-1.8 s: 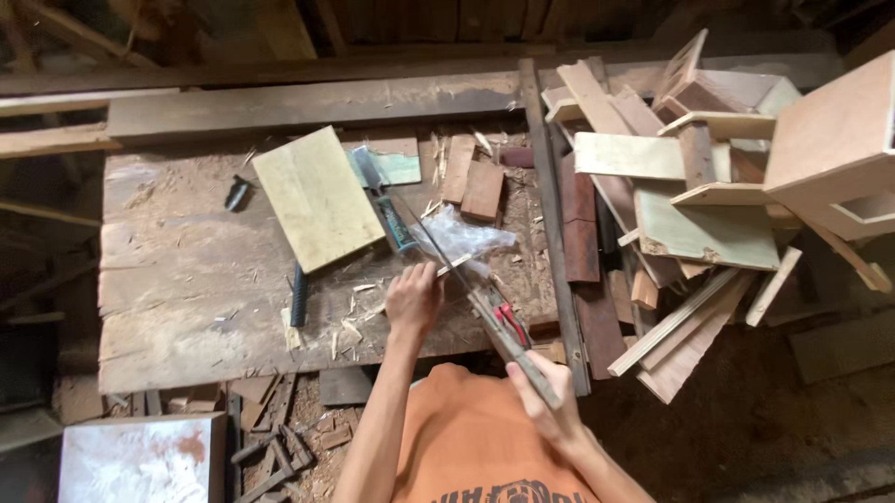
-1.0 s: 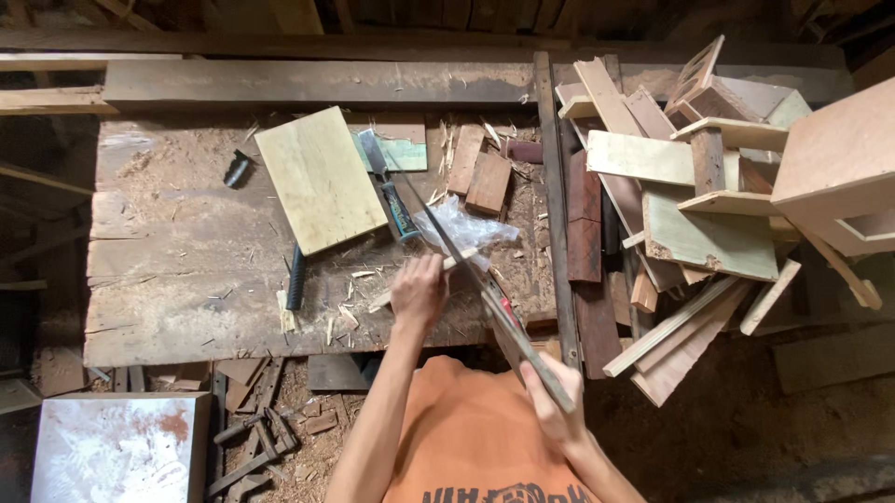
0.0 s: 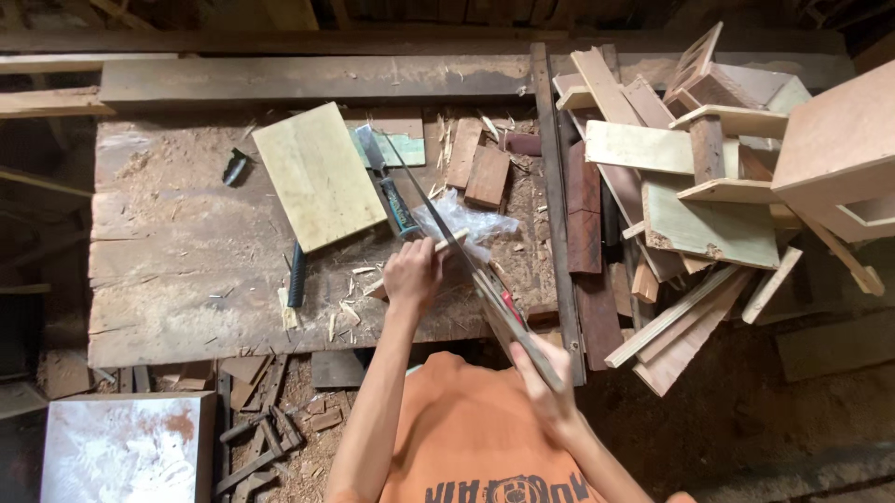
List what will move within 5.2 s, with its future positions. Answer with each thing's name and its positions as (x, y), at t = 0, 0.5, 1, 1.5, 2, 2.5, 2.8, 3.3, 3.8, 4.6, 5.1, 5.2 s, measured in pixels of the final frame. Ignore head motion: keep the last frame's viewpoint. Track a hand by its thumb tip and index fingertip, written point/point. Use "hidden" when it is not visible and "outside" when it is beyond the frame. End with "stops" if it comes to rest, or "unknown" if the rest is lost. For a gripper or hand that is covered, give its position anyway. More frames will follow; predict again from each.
hand saw with wooden handle: (473, 265) (477, 288) (466, 272) (465, 268) (476, 280) (481, 289) (463, 264) (472, 275) (476, 281) (473, 269) (482, 287) (477, 277)
small pale plywood piece: (417, 265) (409, 273) (424, 285) (426, 284) (418, 275) (412, 272) (415, 275) (419, 274) (422, 279) (427, 279) (427, 278) (430, 287)
left hand: (440, 253)/(431, 252) (436, 250)/(425, 251) (443, 269)/(438, 273) (449, 272)/(436, 274) (444, 262)/(431, 262) (434, 255)/(425, 257) (439, 260)/(429, 262) (443, 260)/(435, 265) (445, 269)/(436, 268) (452, 264)/(438, 269) stops

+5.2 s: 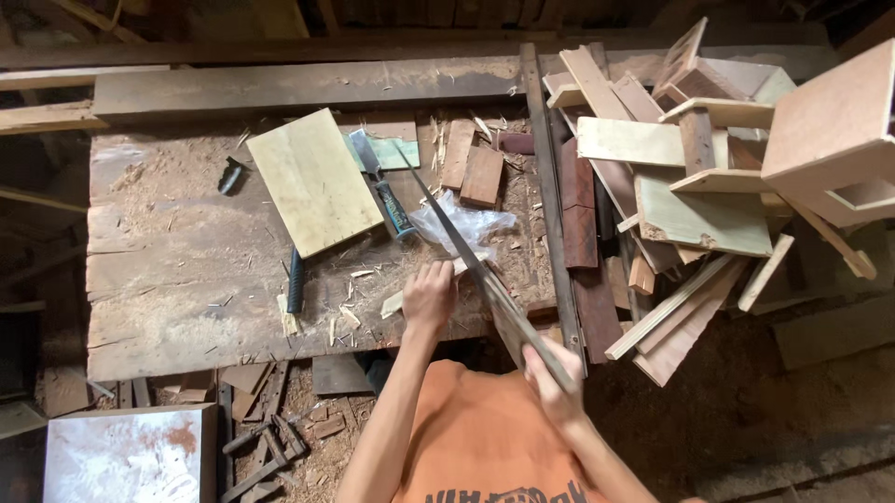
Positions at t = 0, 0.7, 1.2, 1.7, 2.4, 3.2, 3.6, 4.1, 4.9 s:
hand saw with wooden handle: (481, 274) (486, 289) (486, 285) (475, 265) (480, 277) (481, 278) (478, 269) (476, 272) (465, 259)
small pale plywood piece: (434, 285) (429, 279) (433, 283) (437, 285) (434, 285) (437, 288) (434, 282) (419, 266) (427, 281)
left hand: (455, 266)/(447, 263) (455, 265)/(444, 269) (455, 267)/(446, 269) (457, 275)/(449, 271) (445, 271)/(443, 272) (453, 268)/(448, 271) (455, 269)/(446, 270) (448, 249)/(433, 257) (450, 262)/(439, 265)

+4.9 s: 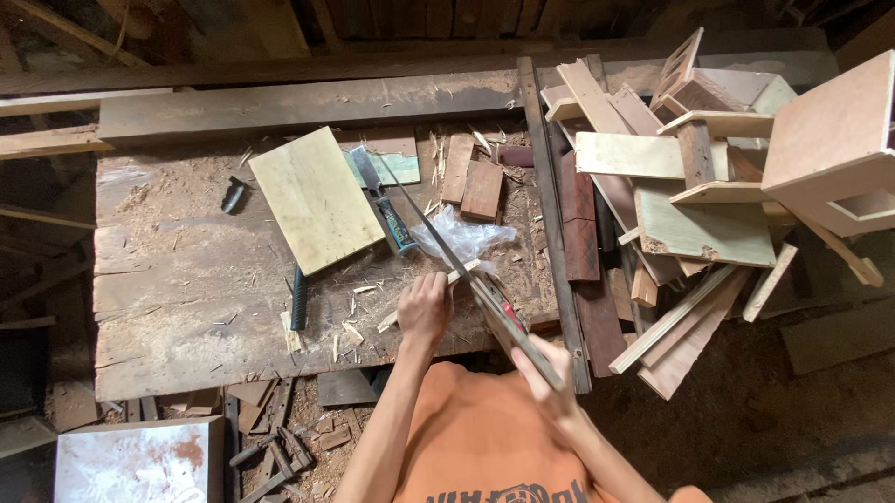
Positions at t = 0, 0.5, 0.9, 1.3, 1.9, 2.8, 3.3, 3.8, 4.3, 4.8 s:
hand saw with wooden handle: (464, 274) (467, 271) (470, 277) (478, 294) (488, 300) (498, 310) (496, 305) (497, 305) (495, 307) (488, 295)
right hand: (526, 363)/(531, 378) (524, 361)/(530, 371) (525, 363)/(525, 370) (531, 375)/(531, 384) (541, 386)/(542, 395) (563, 404)/(557, 409) (554, 397)/(551, 405) (559, 400)/(558, 407) (557, 401)/(554, 412) (547, 383)/(549, 397)

